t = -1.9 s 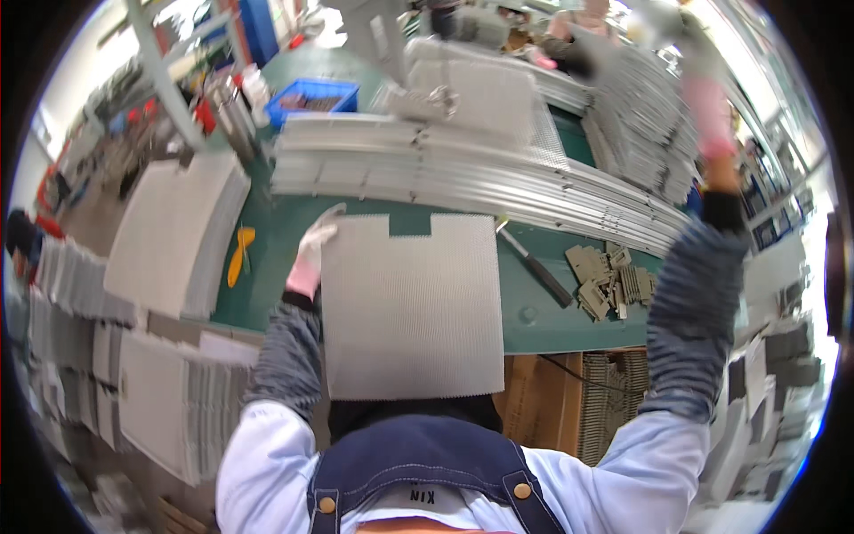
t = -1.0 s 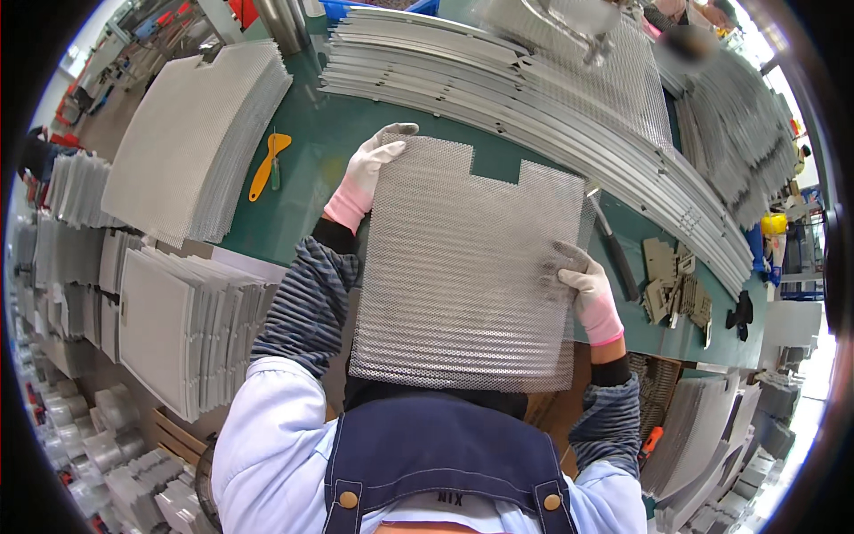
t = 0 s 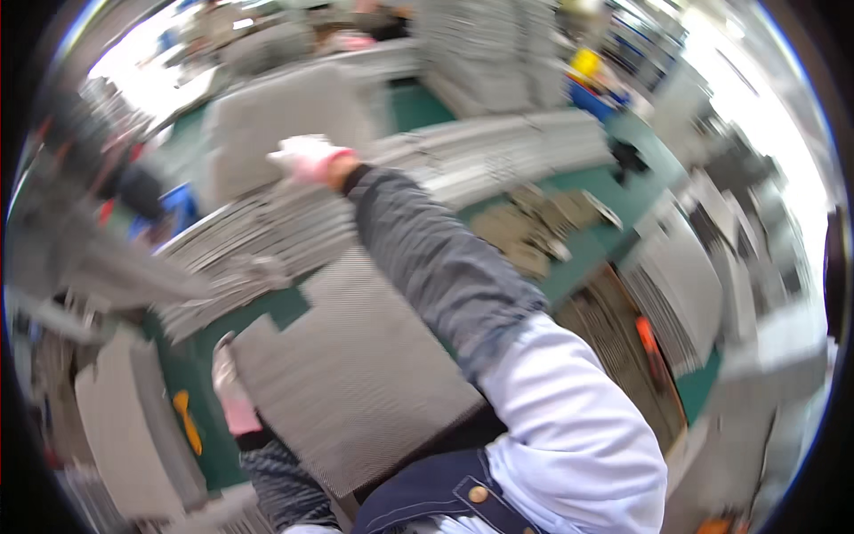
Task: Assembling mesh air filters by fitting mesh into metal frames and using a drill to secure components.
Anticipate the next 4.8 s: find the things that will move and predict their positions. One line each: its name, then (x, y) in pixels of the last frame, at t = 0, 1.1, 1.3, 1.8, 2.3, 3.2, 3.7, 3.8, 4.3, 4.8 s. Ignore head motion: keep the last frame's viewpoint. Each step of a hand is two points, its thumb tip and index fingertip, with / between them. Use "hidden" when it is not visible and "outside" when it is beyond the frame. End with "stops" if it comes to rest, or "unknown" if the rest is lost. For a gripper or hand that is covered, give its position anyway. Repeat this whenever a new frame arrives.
notched metal mesh panel: (350, 374) (349, 367) (346, 379) (344, 395) (343, 393) (376, 456) (395, 442) (388, 424) (373, 418) (373, 424)
thin single mesh sheet: (287, 127) (348, 353) (368, 401) (343, 396) hidden hidden hidden hidden hidden hidden
olive plastic latch: hidden hidden hidden hidden hidden hidden hidden hidden (428, 210) (318, 333)
left hand: (227, 341)/(236, 328) (215, 343)/(215, 326) (227, 349)/(227, 335) (210, 351)/(232, 334) (227, 350)/(229, 332) (245, 445)/(231, 419) (326, 405)/(323, 390) (332, 389)/(329, 379) (344, 367)/(330, 331) (351, 372)/(350, 338)
right hand: (294, 163)/(288, 144) (748, 242)/(759, 230) (465, 333)/(446, 305) (410, 326)/(399, 305) (408, 323)/(397, 308) (482, 409)/(460, 394) (384, 360)/(377, 348) (414, 312)/(413, 304) (435, 223)/(425, 210) (327, 330)/(314, 324)

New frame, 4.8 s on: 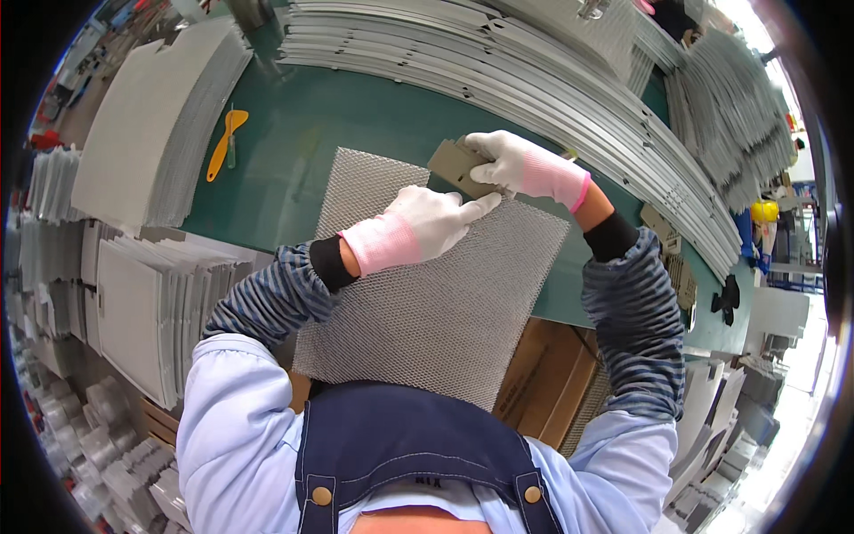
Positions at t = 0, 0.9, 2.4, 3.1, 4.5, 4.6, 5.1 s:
notched metal mesh panel: (427, 287) (434, 283) (436, 284) (424, 277) (449, 293) (454, 314) (374, 345)
olive plastic latch: (460, 166) (460, 168) (475, 203) (461, 183) (524, 224) (532, 243) (469, 280)
aluminium frame strip: hidden hidden hidden hidden (526, 162) (505, 183) (278, 185)
left hand: (456, 225)/(489, 198) (422, 176)/(425, 170) (483, 188)/(485, 182) (421, 216)/(432, 161) (396, 164)/(413, 125) (387, 179)/(407, 130) (294, 214)/(315, 168)
right hand: (476, 172)/(462, 156) (476, 167)/(461, 151) (505, 204)/(503, 200) (451, 213)/(471, 166) (698, 248)/(700, 230) (657, 238)/(655, 215) (361, 202)/(356, 177)

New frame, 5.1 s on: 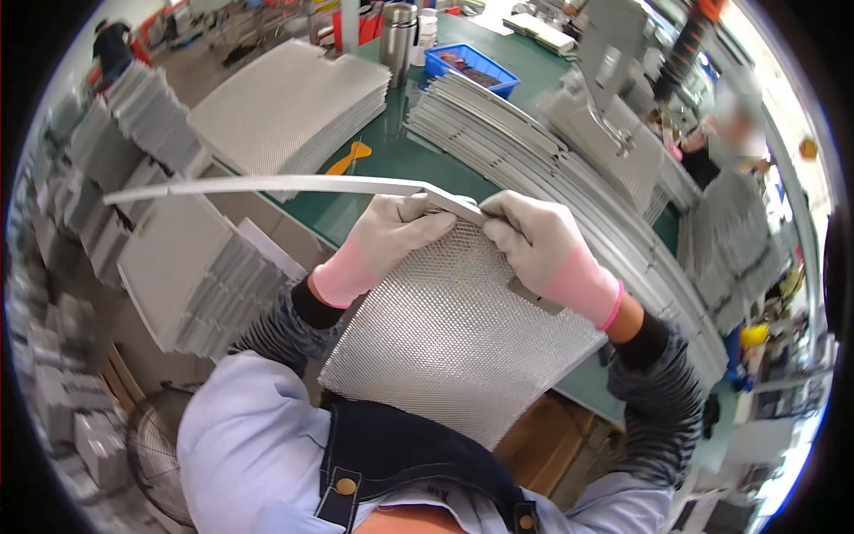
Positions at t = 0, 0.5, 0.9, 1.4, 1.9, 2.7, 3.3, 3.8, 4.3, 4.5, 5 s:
notched metal mesh panel: (454, 327) (445, 317) (471, 331) (490, 346) (472, 341) (464, 326) (470, 351) (494, 267) (497, 282) (486, 300) (468, 330)
olive plastic latch: (534, 292) (531, 282) (539, 305) (510, 305) (569, 306) (524, 273) (507, 284) (562, 149) (356, 240) (374, 250) (351, 289)
aluminium frame strip: (440, 198) (470, 221) (499, 257) (522, 280) (541, 245) (501, 236) (523, 275) (632, 292) (347, 208) (375, 208) (333, 288)
left hand: (444, 218)/(461, 201) (423, 220)/(451, 192) (402, 219)/(423, 177) (368, 189)/(389, 178) (445, 191)/(449, 152) (348, 377)/(361, 370) (379, 304)/(390, 310) (299, 279)/(303, 253) (400, 323)/(390, 319) (372, 327)/(387, 313) (539, 277)/(535, 259)
right hand: (491, 226)/(488, 214) (569, 289)/(563, 273) (577, 324)/(568, 305) (615, 365)/(610, 328) (580, 297)/(569, 261) (526, 257)/(515, 248) (543, 381)/(532, 372) (533, 383)/(528, 372) (646, 298)/(640, 294) (598, 311)/(579, 299) (573, 313)/(563, 298)

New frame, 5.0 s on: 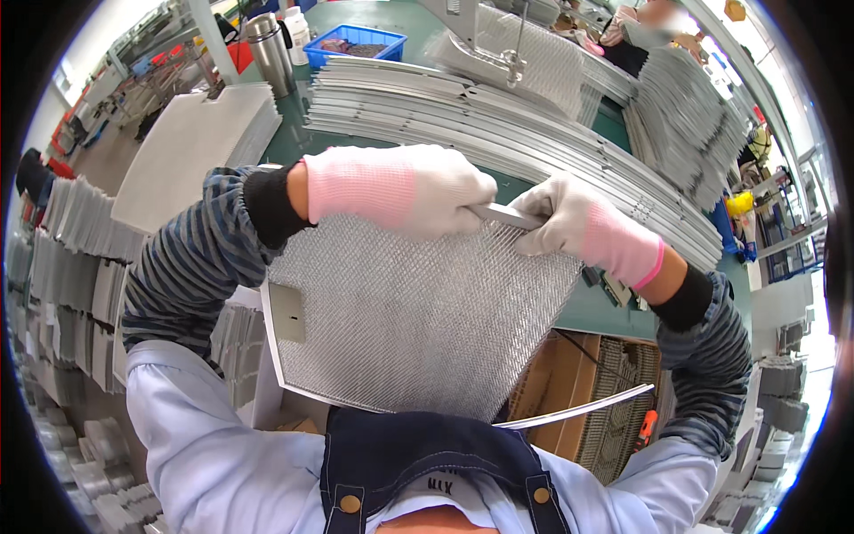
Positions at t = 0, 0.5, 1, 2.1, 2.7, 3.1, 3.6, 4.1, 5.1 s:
notched metal mesh panel: (416, 307) (429, 304) (440, 292) (407, 309) (370, 306) (424, 298) (447, 289) (466, 301) (383, 154)
olive plastic latch: (287, 314) (304, 309) hidden hidden hidden (387, 389) (433, 382) (443, 383) (268, 195)
aluminium frame strip: (270, 320) (291, 313) (304, 317) (297, 324) (282, 335) (347, 388) (395, 380) (408, 382) (239, 191)
left hand: (467, 226)/(458, 208) (462, 240)/(437, 220) (395, 294)/(439, 233) (315, 219)/(302, 136) (285, 253)/(307, 223) (457, 224)/(470, 209) (482, 222)/(478, 215) (519, 241)/(505, 232) (244, 162)/(246, 157)
right hand: (522, 249)/(508, 236) (539, 252)/(531, 241) (558, 252)/(549, 240) (596, 229)/(581, 227) (570, 181)/(529, 147) (584, 194)/(560, 170) (549, 248)/(585, 211) (586, 254)/(600, 235) (632, 132)/(614, 126)

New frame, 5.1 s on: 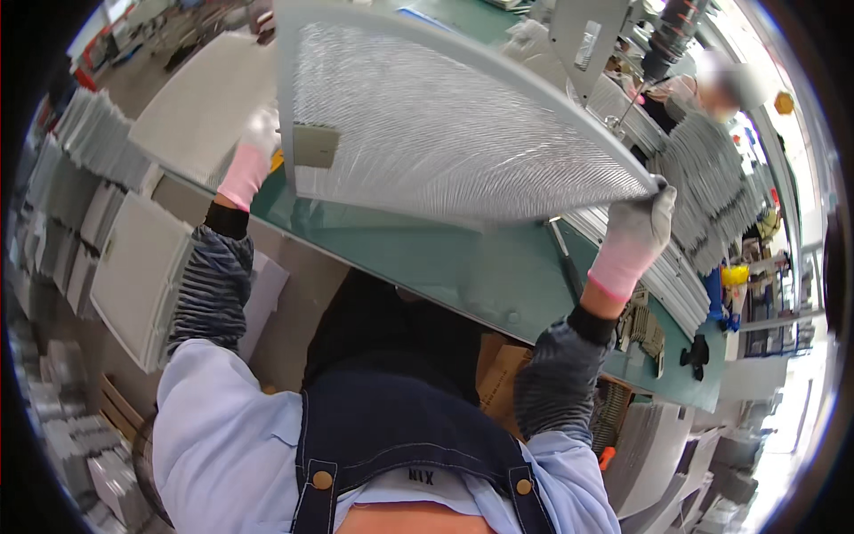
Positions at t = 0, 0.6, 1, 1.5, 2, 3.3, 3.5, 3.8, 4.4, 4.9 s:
notched metal mesh panel: (440, 140) (476, 118) (483, 86) (493, 97) (489, 91) (484, 98) (479, 93) (479, 94) (471, 91) (468, 95)
olive plastic latch: (315, 146) (404, 64) (420, 54) (428, 53) (429, 53) (413, 56) (406, 51) stops
aluminium frame strip: (287, 133) (395, 47) (407, 45) (416, 45) (416, 45) (401, 47) (393, 40) (395, 47) stops
black-handled mallet: (564, 260) (564, 260) (565, 258) (714, 167) (724, 120) (583, 289) stops
orange and black drill with screw feeder: (671, 33) (671, 33) (671, 33) (671, 33) (671, 33) outside (688, 12) (734, 57) (723, 39) (686, 19)
left hand: (293, 108)/(295, 103) (589, 169)/(596, 109) (580, 155)/(580, 111) (598, 149)/(598, 125) (608, 154)/(609, 127) (591, 148)/(587, 124) (603, 153)/(589, 129) (610, 156)/(602, 123) (610, 159)/(603, 139) (600, 158)/(603, 135)
right hand: (667, 190)/(653, 180) (611, 187)/(600, 163) (549, 234)/(558, 227) (693, 151)/(680, 143) (693, 135)/(685, 100) outside unknown

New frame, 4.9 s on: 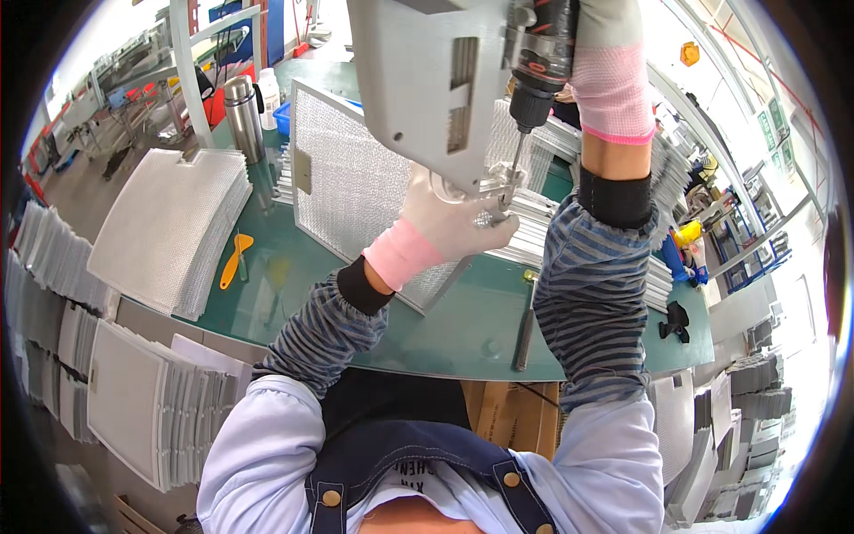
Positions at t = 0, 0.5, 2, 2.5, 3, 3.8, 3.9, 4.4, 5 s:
notched metal mesh panel: (367, 194) (357, 189) (379, 354) (401, 323) (417, 363) (403, 367) (405, 367) (394, 376) (379, 372)
olive plastic latch: (303, 171) (295, 174) (382, 281) (415, 260) (432, 339) (438, 342) (439, 342) (398, 344) (363, 344)
aluminium frame strip: (294, 167) (286, 172) (381, 269) (416, 238) (432, 326) (440, 330) (440, 330) (412, 332) (367, 327)
orange and black drill with screw feeder: (544, 53) (545, 4) hidden hidden hidden (491, 209) (494, 212) (510, 167) hidden
left hand: (498, 215)/(495, 193) (510, 228)/(493, 210) (319, 305)/(313, 273) (392, 251)/(378, 232) (414, 336)/(412, 314) (423, 333)/(423, 310) (424, 335)/(422, 308) (415, 338)/(416, 304) (277, 357)/(284, 355)
right hand: outside (579, 7)/outside unknown

